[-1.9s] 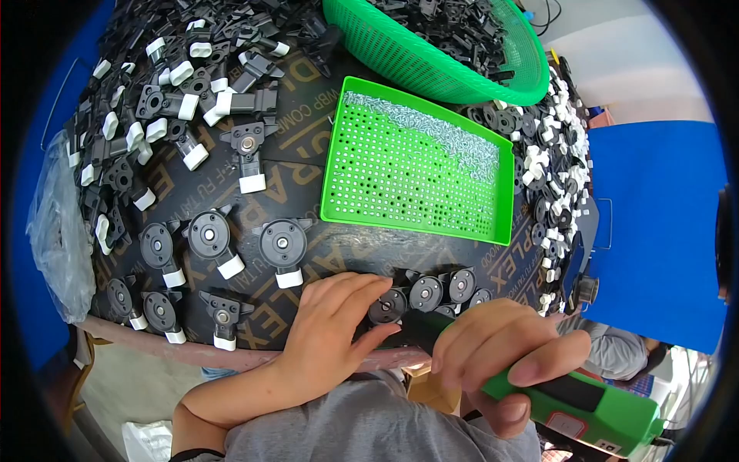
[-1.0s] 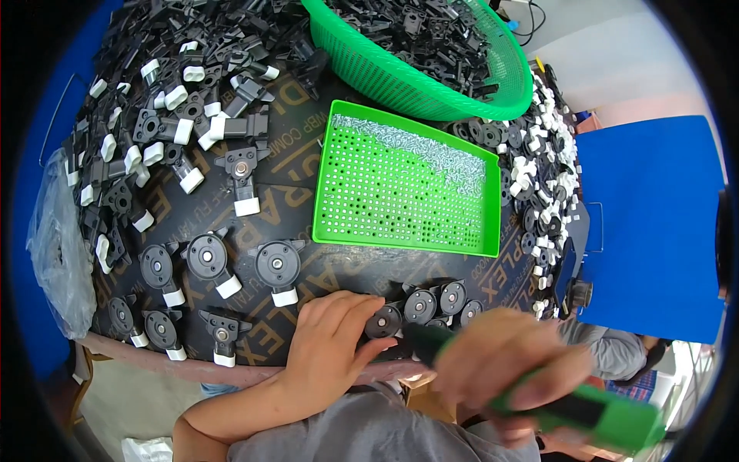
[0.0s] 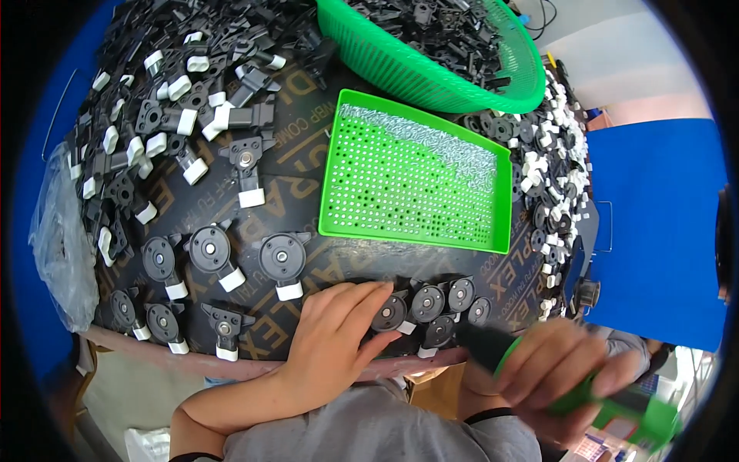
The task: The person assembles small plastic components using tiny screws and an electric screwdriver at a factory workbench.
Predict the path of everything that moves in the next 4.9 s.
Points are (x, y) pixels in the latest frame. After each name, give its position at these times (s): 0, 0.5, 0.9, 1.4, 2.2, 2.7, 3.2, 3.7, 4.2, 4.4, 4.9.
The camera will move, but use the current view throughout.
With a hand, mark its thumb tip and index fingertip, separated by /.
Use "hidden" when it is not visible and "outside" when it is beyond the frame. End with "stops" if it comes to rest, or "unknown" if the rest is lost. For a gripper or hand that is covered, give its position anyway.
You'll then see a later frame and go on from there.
green electric screwdriver: (577, 389) (529, 417) (517, 417) (607, 309) (578, 253) (556, 395) (543, 381) (573, 372) (577, 253) (577, 253) (523, 425)
black disc assembly with white tip: (388, 313) (386, 311) (381, 312) (408, 321) stops
black disc assembly with white tip: (283, 258) (283, 258) (283, 258) (288, 257) (374, 302) (377, 302) (377, 304) (375, 306) (375, 307) (375, 305) (378, 302)
left hand: (389, 338)/(386, 285) (385, 336)/(385, 285) (384, 334)/(381, 286) (300, 294)/(280, 235) (377, 329)/(373, 284) (380, 330)/(375, 282) (379, 329)/(375, 282) (378, 330)/(371, 284) (381, 331)/(369, 283) (381, 334)/(370, 285) (380, 326)/(373, 280)
right hand: (583, 430)/(605, 377) (486, 451)/(512, 409) (457, 443)/(484, 402) (619, 293)/(617, 254) (544, 224)/(552, 202) (523, 426)/(552, 376) (500, 414)/(528, 365) (553, 384)/(570, 344) (555, 228)/(562, 197) (551, 223)/(559, 195) (506, 449)/(541, 406)

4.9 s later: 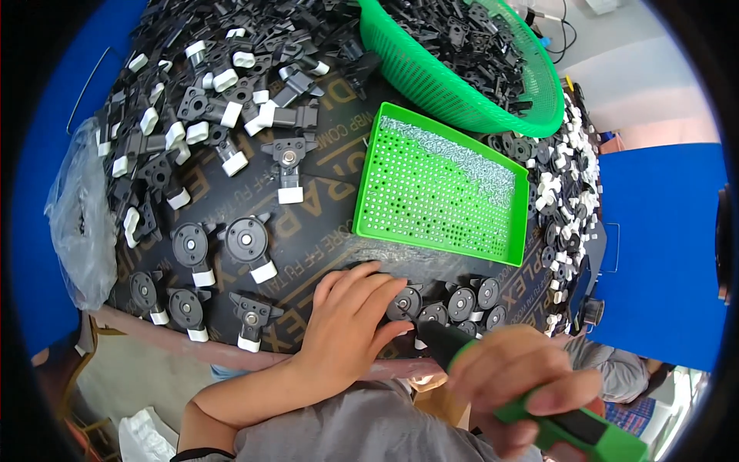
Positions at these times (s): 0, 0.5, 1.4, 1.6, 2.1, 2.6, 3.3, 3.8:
green electric screwdriver: (543, 410) (540, 390) (588, 269) (587, 274) (543, 399) (544, 391) (556, 383) (555, 383)
left hand: (403, 327)/(400, 282) (405, 329)/(404, 282) (404, 331)/(402, 284) (404, 330)/(401, 284) (405, 325)/(406, 277) (405, 325)/(408, 278) (403, 325)/(405, 310) (400, 326)/(407, 313)
right hand: (528, 433)/(558, 393) (487, 407)/(520, 360) (565, 243)/(572, 213) (574, 253)/(581, 230) (520, 432)/(534, 394) (505, 415)/(536, 373) (544, 429)/(571, 381) (558, 422)/(586, 376)

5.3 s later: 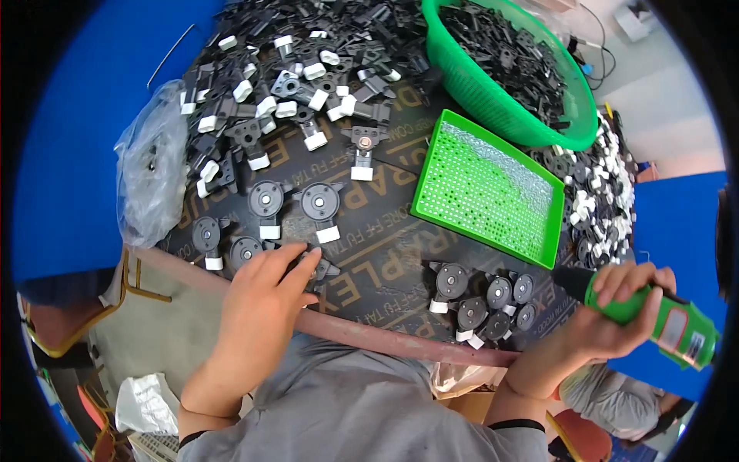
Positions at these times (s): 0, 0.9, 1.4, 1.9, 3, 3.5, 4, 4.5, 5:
green electric screwdriver: (644, 310) (631, 322) (622, 329) (643, 338) (643, 338) (643, 338) (643, 338) (643, 338) (651, 328)
black plastic base with white tip: (316, 273) (376, 284) (376, 284) (376, 284) (376, 284) (365, 294) (378, 291) (380, 292) (400, 291)
round black plastic disc: hidden hidden hidden hidden (384, 315) (367, 295) (383, 286) (383, 284) (403, 284)
left hand: (312, 301)/(318, 253) (314, 261)/(307, 220) (138, 140)/(142, 125) (462, 210)/(491, 187) (345, 301)/(354, 266) (356, 292)/(362, 266) (359, 314)/(364, 243) (370, 319)/(375, 239) (389, 320)/(402, 245)
right hand: (658, 301)/(660, 272) (644, 307)/(644, 285) (622, 305)/(621, 296) (618, 265)/(620, 256) (400, 333)/(391, 327) (365, 320)/(379, 271) (377, 310)/(393, 266) (601, 375)/(630, 379) (650, 296)/(663, 278)

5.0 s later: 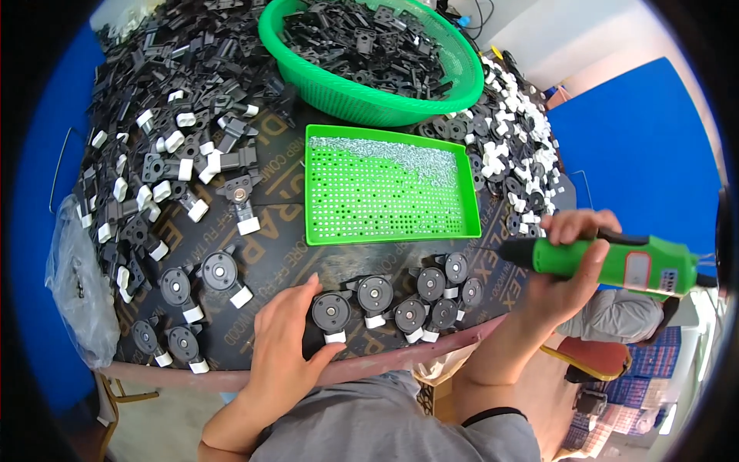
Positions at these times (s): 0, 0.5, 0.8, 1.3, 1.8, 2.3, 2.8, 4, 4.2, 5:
green electric screwdriver: (606, 261) (527, 202) (525, 197) (458, 363) (426, 356) (456, 322) (515, 205) (412, 374) (407, 364) (503, 200)
left hand: (335, 347)/(311, 277) (343, 351)/(319, 284) (343, 349)/(321, 287) (346, 335)/(332, 289) (350, 336)/(334, 291) (348, 336)/(331, 295) (351, 338)/(330, 295) (351, 333)/(334, 291) (353, 334)/(334, 293) (357, 337)/(336, 292)
right hand: (593, 226)/(602, 200) (464, 169)/(484, 155) (466, 168)/(485, 154) (439, 407)/(499, 357) (374, 382)/(420, 341) (378, 332)/(429, 291) (464, 170)/(476, 163) (329, 379)/(368, 343) (336, 367)/(379, 327) (466, 167)/(480, 156)

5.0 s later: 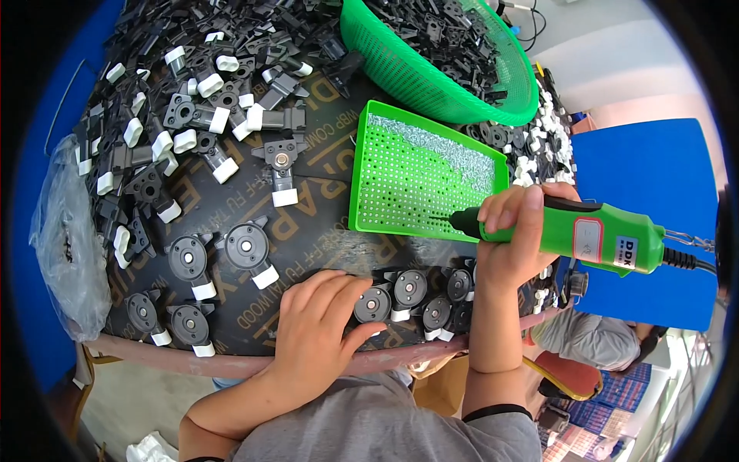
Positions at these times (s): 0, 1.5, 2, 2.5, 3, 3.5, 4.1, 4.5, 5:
green electric screwdriver: (566, 231) (513, 399) (606, 289) (564, 227) (595, 287) (530, 370) (561, 345) (566, 227) (597, 301)
black plastic base with white tip: (371, 308) (365, 311) (402, 328) stops
round black plastic disc: (372, 305) (367, 305) (408, 315) stops
black disc assembly with white tip: (247, 247) (247, 247) (247, 247) (362, 299) (372, 301) stops
left hand: (379, 330)/(367, 283) (376, 324)/(368, 279) (264, 265)/(231, 215) (364, 321)/(359, 275) (380, 321)/(375, 279) (380, 321)/(376, 280) (382, 323)/(376, 281) (383, 329)/(372, 276) (384, 327)/(373, 275)
right hand: (532, 189)/(545, 181) (428, 409)/(476, 365) (603, 266)/(618, 228) (529, 196)/(548, 174) (584, 268)/(602, 232) (442, 358)/(502, 335) (527, 339)/(555, 310) (530, 199)/(546, 176) (591, 281)/(611, 249)

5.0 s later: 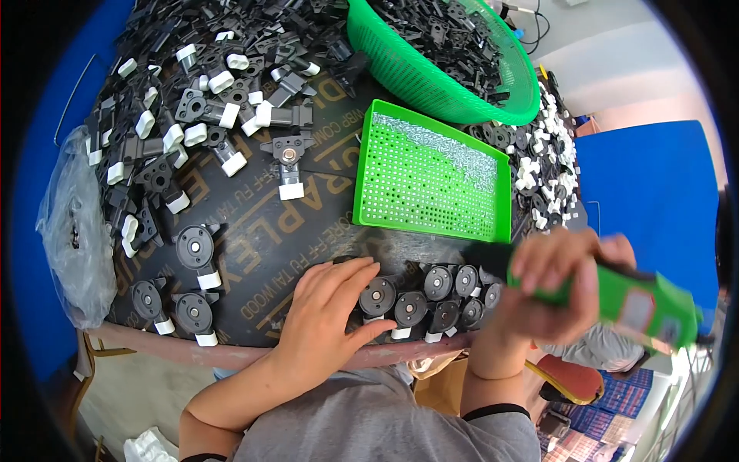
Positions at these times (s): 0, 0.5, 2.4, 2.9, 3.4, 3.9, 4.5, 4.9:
green electric screwdriver: (595, 291) (521, 366) (519, 361) (516, 358) (558, 229) (582, 318) (503, 383) (560, 360)
left hand: (385, 321)/(375, 269) (379, 317)/(375, 273) (377, 315)/(370, 274) (379, 315)/(371, 275) (386, 320)/(370, 266) (388, 325)/(377, 267) (381, 318)/(380, 270) (371, 315)/(358, 257)
right hand: (588, 270)/(608, 240) (436, 371)/(482, 333) (460, 378)/(508, 335) (424, 365)/(467, 326) (519, 202)/(543, 172) (585, 317)/(615, 281) (440, 395)/(484, 370) (547, 374)/(579, 328)

